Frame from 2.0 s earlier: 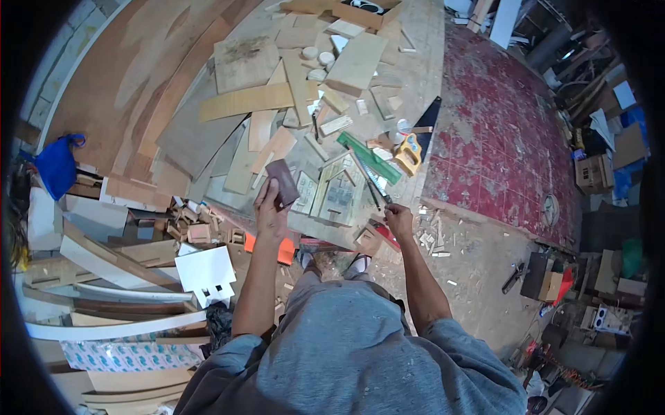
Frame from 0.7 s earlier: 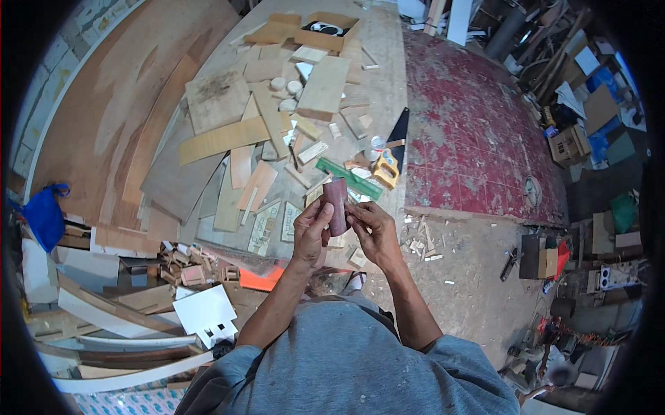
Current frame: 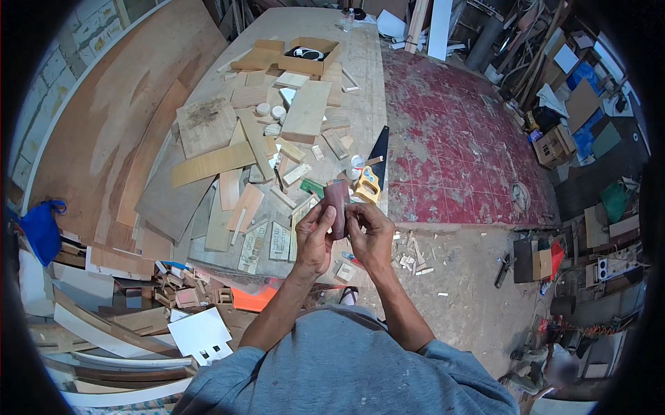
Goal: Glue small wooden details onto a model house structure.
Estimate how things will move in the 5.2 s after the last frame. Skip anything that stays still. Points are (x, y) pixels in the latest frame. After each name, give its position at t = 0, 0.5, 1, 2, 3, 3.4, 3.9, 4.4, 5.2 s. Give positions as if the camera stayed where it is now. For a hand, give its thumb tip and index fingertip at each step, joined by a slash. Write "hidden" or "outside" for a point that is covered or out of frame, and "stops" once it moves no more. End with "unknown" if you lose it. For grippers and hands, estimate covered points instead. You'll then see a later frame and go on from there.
right hand: (353, 219)/(353, 213) (350, 213)/(351, 204) (350, 218)/(348, 205) (345, 218)/(343, 212) (351, 211)/(351, 207) (351, 202)/(350, 198) (350, 204)/(350, 199) (345, 214)/(343, 213) (350, 206)/(351, 197)

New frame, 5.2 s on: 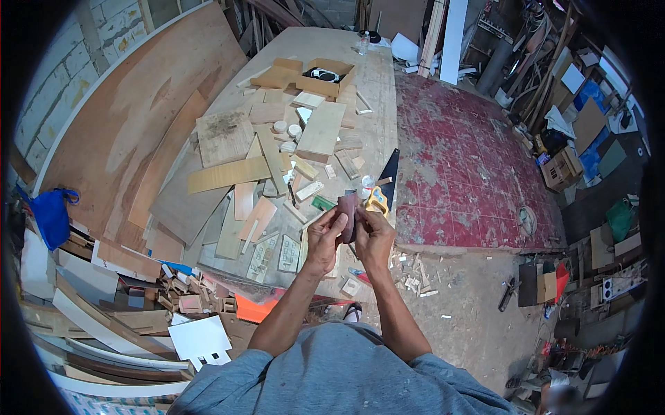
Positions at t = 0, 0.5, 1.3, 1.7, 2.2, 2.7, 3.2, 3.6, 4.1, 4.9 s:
maroon sandpaper block: (346, 217) (348, 220) (334, 233) (336, 271) (364, 263) stops
tiny wooden trim strip: hidden hidden hidden (374, 268) (388, 266) (369, 267) (288, 265) (272, 268) (278, 267) (294, 267)
left hand: (344, 217)/(346, 205) (345, 221)/(348, 208) (336, 232)/(334, 223) (339, 278)/(326, 263) (360, 274)/(360, 256) (344, 278)/(338, 270) (268, 278)/(257, 269) (270, 276)/(262, 267) stops
right hand: (359, 219)/(361, 210) (364, 220)/(366, 217) (388, 234)/(388, 230) (376, 271)/(374, 265) (392, 269)/(390, 265) (370, 269)/(366, 265) (289, 266)/(289, 266) (278, 267)/(277, 264) (281, 265)/(282, 264) (294, 266)/(295, 265)

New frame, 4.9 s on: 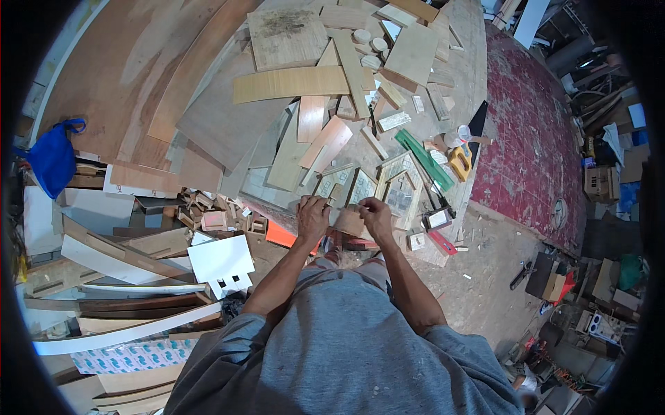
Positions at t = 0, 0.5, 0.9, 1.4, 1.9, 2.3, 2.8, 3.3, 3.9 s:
tiny wooden trim strip: (361, 207) (333, 204) (334, 205) (333, 203) (333, 203) (334, 203) (330, 202) (331, 201) (354, 209)
left hand: (328, 210)/(326, 201) (329, 209)/(326, 202) (327, 208)/(327, 203) (328, 209)/(327, 203) (328, 209)/(327, 202) (331, 210)/(327, 203) (331, 209)/(326, 201) (329, 207)/(325, 199) (354, 214)/(353, 208)
right hand: (361, 206)/(362, 205) (338, 207)/(338, 204) (337, 206)/(334, 203) (338, 205)/(339, 200) (337, 206)/(338, 200) (339, 207)/(339, 199) (336, 207)/(337, 198) (334, 203)/(335, 198) (359, 213)/(356, 213)

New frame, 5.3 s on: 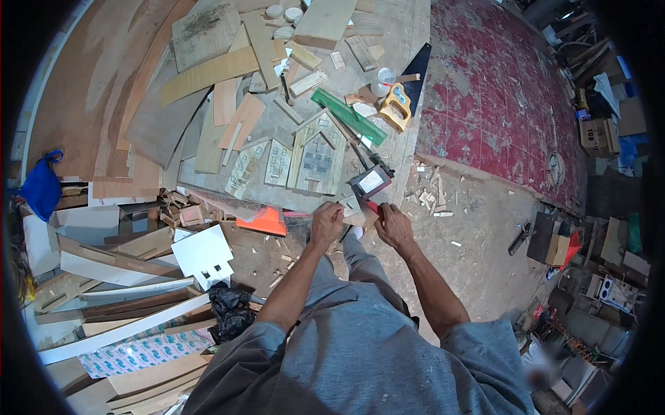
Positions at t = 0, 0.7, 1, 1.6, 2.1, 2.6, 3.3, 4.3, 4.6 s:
red utility knife: (374, 207) (354, 227) (353, 226) (353, 225) (351, 223) (355, 231) (364, 148) (366, 158) (366, 158)
tiny wooden trim strip: (342, 209) (345, 208) (345, 208) (346, 209) (345, 209) (343, 207) (299, 221) (253, 181) (253, 181)
left hand: (340, 211)/(341, 207) (341, 208)/(343, 204) (340, 208)/(342, 204) (342, 209)/(343, 205) (342, 210)/(343, 207) (340, 208)/(341, 204) (298, 224)/(298, 217) (252, 189)/(244, 178) (253, 187)/(247, 179)
right hand: (379, 219)/(381, 208) (355, 230)/(355, 221) (355, 228)/(354, 219) (354, 231)/(356, 225) (351, 231)/(354, 229) (355, 236)/(357, 232) (367, 163)/(371, 148) (260, 180)/(259, 180) (260, 180)/(257, 181)

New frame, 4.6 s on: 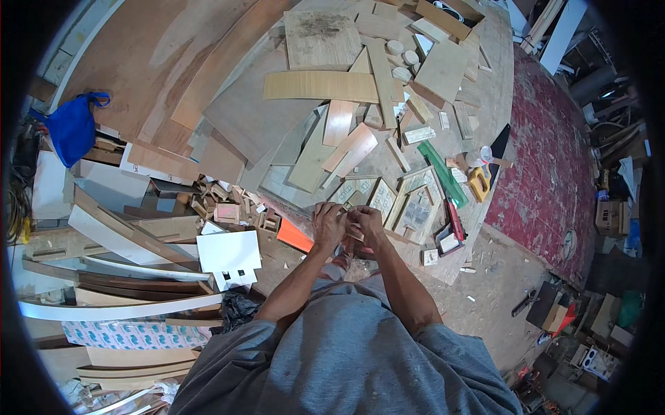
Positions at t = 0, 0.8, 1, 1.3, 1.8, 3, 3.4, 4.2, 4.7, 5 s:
right hand: (352, 211)/(349, 211) (351, 212)/(348, 213) (351, 210)/(348, 212) (349, 211)/(348, 214) (350, 210)/(347, 213) (354, 213)/(348, 210) (351, 214)/(347, 209) (375, 219)/(371, 215) (397, 244)/(394, 239) (402, 245)/(399, 240)

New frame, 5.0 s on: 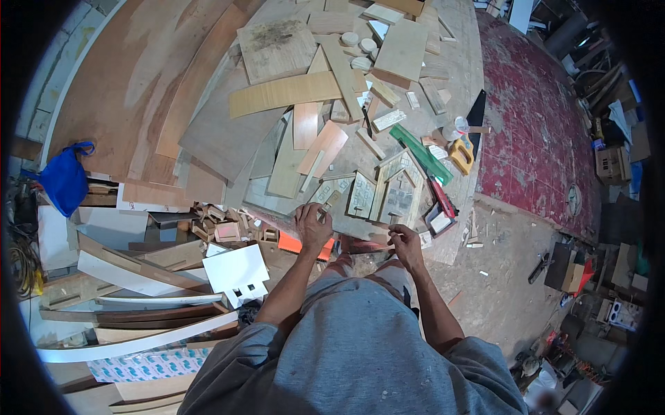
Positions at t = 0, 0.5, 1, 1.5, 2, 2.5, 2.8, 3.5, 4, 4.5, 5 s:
tiny wooden trim strip: (322, 213) (320, 213) (321, 212) (406, 211) (435, 197) (410, 195) (409, 195) (446, 166) (472, 172) (460, 172) (459, 171)
left hand: (326, 214)/(321, 206) (324, 213)/(321, 205) (324, 213)/(321, 207) (409, 222)/(409, 208) (437, 206)/(436, 191) (419, 193)/(412, 184) (414, 199)/(405, 189) (454, 177)/(441, 152) (468, 184)/(468, 157) (454, 183)/(460, 159) (455, 183)/(446, 154)
right hand: (392, 233)/(389, 228) (404, 235)/(401, 231) (415, 237)/(413, 233) (412, 215)/(410, 212) (437, 199)/(437, 195) (469, 129)/(461, 116) (458, 136)/(447, 128) (486, 164)/(481, 147) (479, 185)/(472, 165) (468, 175)/(466, 156) (470, 191)/(474, 162)

